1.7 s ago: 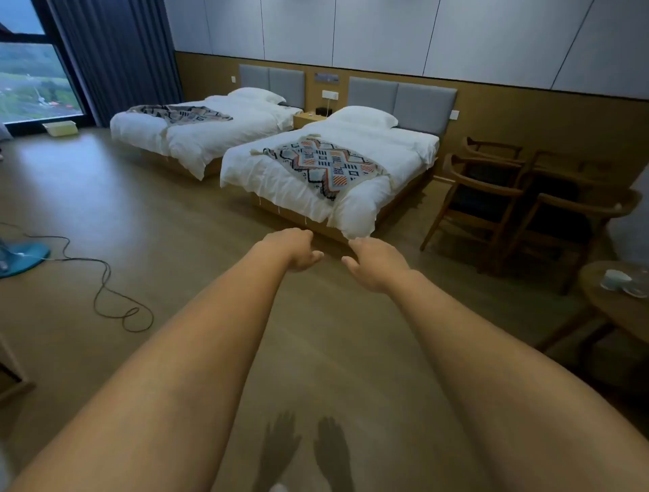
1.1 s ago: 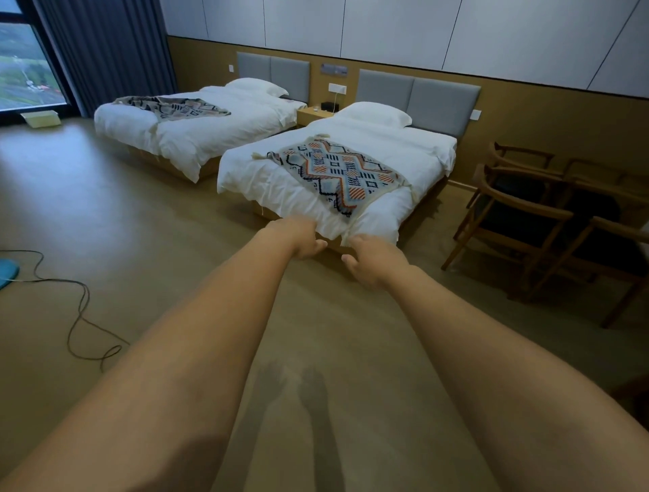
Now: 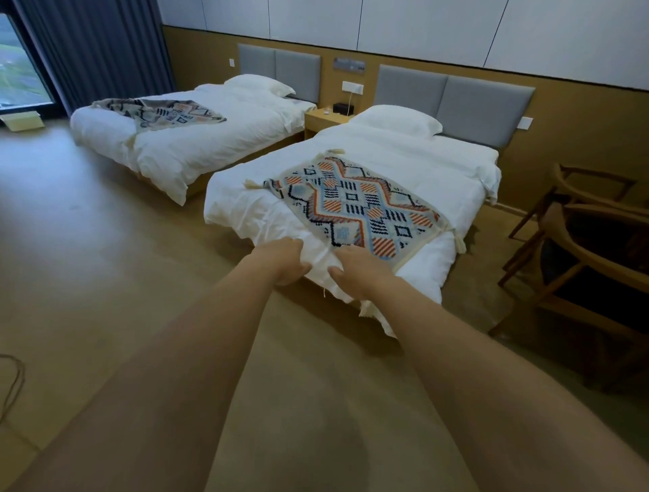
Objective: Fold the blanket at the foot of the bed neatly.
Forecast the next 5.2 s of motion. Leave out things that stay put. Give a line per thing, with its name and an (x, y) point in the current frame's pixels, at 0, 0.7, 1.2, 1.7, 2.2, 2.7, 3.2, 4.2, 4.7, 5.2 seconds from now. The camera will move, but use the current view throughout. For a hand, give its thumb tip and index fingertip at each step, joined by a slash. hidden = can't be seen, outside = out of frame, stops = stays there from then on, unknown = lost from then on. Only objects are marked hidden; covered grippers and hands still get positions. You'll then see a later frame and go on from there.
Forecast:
patterned knit blanket with tassels: (357, 209) (357, 209) (357, 209) (357, 209) (357, 209) (344, 199) (308, 173) (322, 163) (337, 170) (323, 158)
left hand: (312, 262)/(299, 243) (257, 173)/(253, 165) (254, 161)/(251, 156) (256, 161)/(254, 159) (252, 175)/(257, 173) (261, 186)/(267, 187) (233, 170)/(230, 173) (302, 161)/(300, 162) (315, 160)/(313, 163) (299, 149)/(296, 152)
right hand: (329, 265)/(335, 253) (269, 178)/(278, 176) (265, 161)/(272, 158) (263, 157)/(268, 159) (258, 171)/(267, 171) (268, 182)/(270, 182) (245, 173)/(243, 175) (308, 157)/(307, 160) (322, 161)/(325, 163) (308, 147)/(306, 143)

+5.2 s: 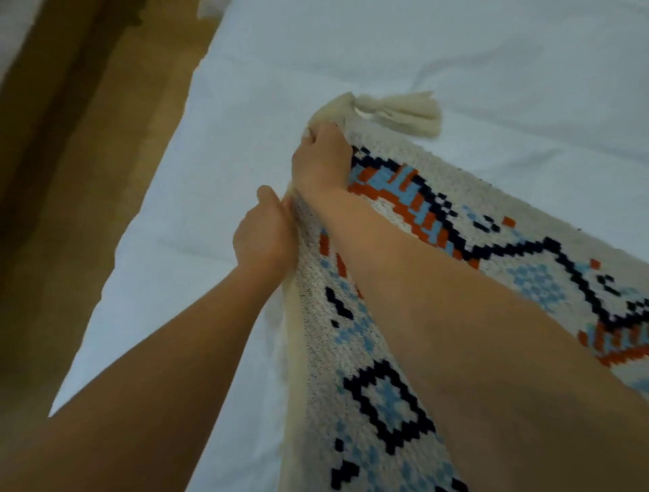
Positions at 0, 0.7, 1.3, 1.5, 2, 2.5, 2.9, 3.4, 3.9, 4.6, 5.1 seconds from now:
patterned knit blanket with tassels: (517, 335) (552, 469) outside outside outside outside (576, 483) (576, 483) (576, 483) (582, 427) (618, 382)
left hand: (286, 191)/(273, 208) (297, 345)/(287, 343) outside outside outside outside outside outside outside outside outside
right hand: (317, 143)/(315, 147) (300, 319)/(307, 296) (225, 446)/(227, 455) (219, 443)/(218, 456) outside outside outside outside outside outside outside

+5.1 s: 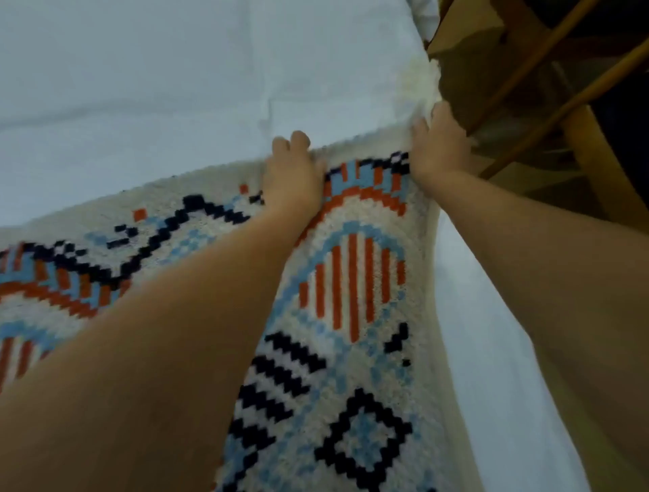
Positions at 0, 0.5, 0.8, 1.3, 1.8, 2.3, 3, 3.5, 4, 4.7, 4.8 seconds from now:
patterned knit blanket with tassels: (233, 340) (242, 341) (186, 378) (149, 449) (136, 487) outside outside outside outside outside outside
left hand: (321, 157)/(305, 145) (345, 201)/(322, 162) (357, 269)/(330, 230) outside outside outside outside outside outside outside outside
right hand: (425, 120)/(425, 122) (398, 165)/(412, 167) (409, 255)/(410, 273) outside outside outside outside outside outside outside outside

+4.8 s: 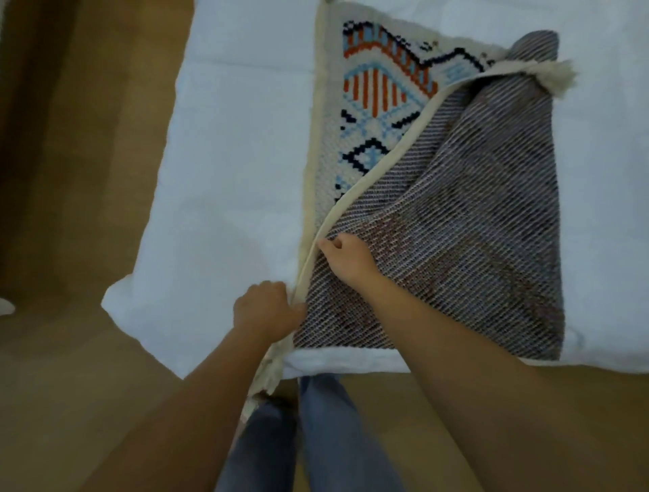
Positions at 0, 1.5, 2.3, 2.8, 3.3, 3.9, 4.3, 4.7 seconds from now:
patterned knit blanket with tassels: (441, 198) (445, 106) (423, 114) (433, 157) (439, 184) (443, 190) (448, 184) (440, 189)
left hand: (307, 299)/(284, 302) (349, 38)/(346, 51) (328, 91)/(320, 100) (327, 183)/(316, 193) (296, 215)/(295, 223) (299, 273)/(294, 280) (333, 288)/(296, 250) (385, 309)/(388, 281)
right hand: (319, 237)/(334, 255) outside (310, 38)/(314, 50) (319, 195)/(324, 199) (303, 231)/(300, 231) (311, 296)/(311, 296) (397, 301)/(396, 318) (405, 311)/(418, 335)

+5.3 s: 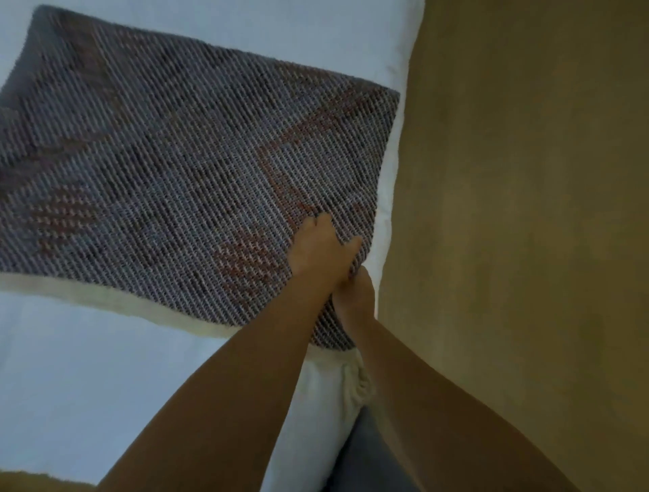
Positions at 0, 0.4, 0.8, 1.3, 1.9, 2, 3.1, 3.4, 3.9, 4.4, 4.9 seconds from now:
patterned knit blanket with tassels: (198, 172) (221, 172) (187, 173) (133, 164) (110, 163) (112, 163) (55, 148) (66, 152) (41, 149) (81, 140) (81, 140)
left hand: (357, 235)/(325, 216) (371, 208)/(355, 173) (312, 144)/(311, 152) (69, 65)/(69, 80) outside outside outside outside outside outside (62, 34)/(68, 14)
right hand: (336, 261)/(338, 270) (340, 264)/(335, 277) (309, 244)/(310, 264) (20, 177)/(44, 185) outside outside outside outside outside outside (113, 58)/(119, 57)

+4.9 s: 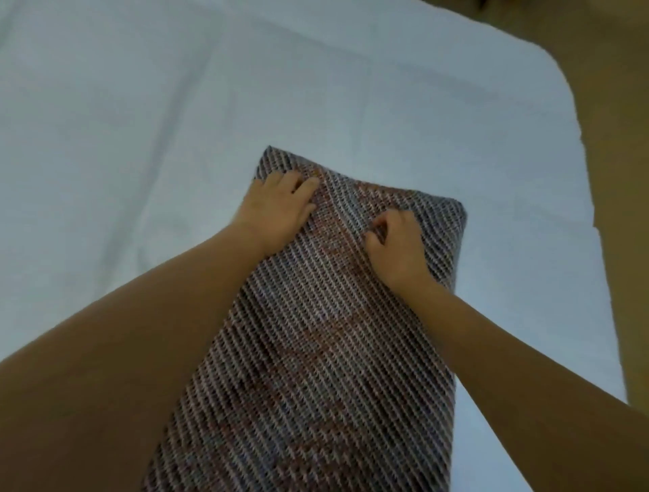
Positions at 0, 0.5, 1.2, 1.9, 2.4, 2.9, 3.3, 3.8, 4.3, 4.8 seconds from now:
patterned knit blanket with tassels: (330, 335) (333, 307) (328, 338) outside (307, 469) stops
left hand: (312, 202)/(312, 173) (339, 177)/(311, 175) (323, 198)/(293, 163) (184, 489)/(141, 477) outside (303, 473)/(295, 409) (283, 389)/(275, 338) (268, 413)/(256, 358) outside/(212, 425) (245, 444)/(199, 359)
right hand: (369, 232)/(373, 229) (394, 210)/(429, 219) (419, 223)/(466, 221) outside outside outside/(331, 434) (317, 404)/(335, 359) (316, 422)/(352, 369) (368, 491)/(387, 439) (386, 467)/(469, 448)

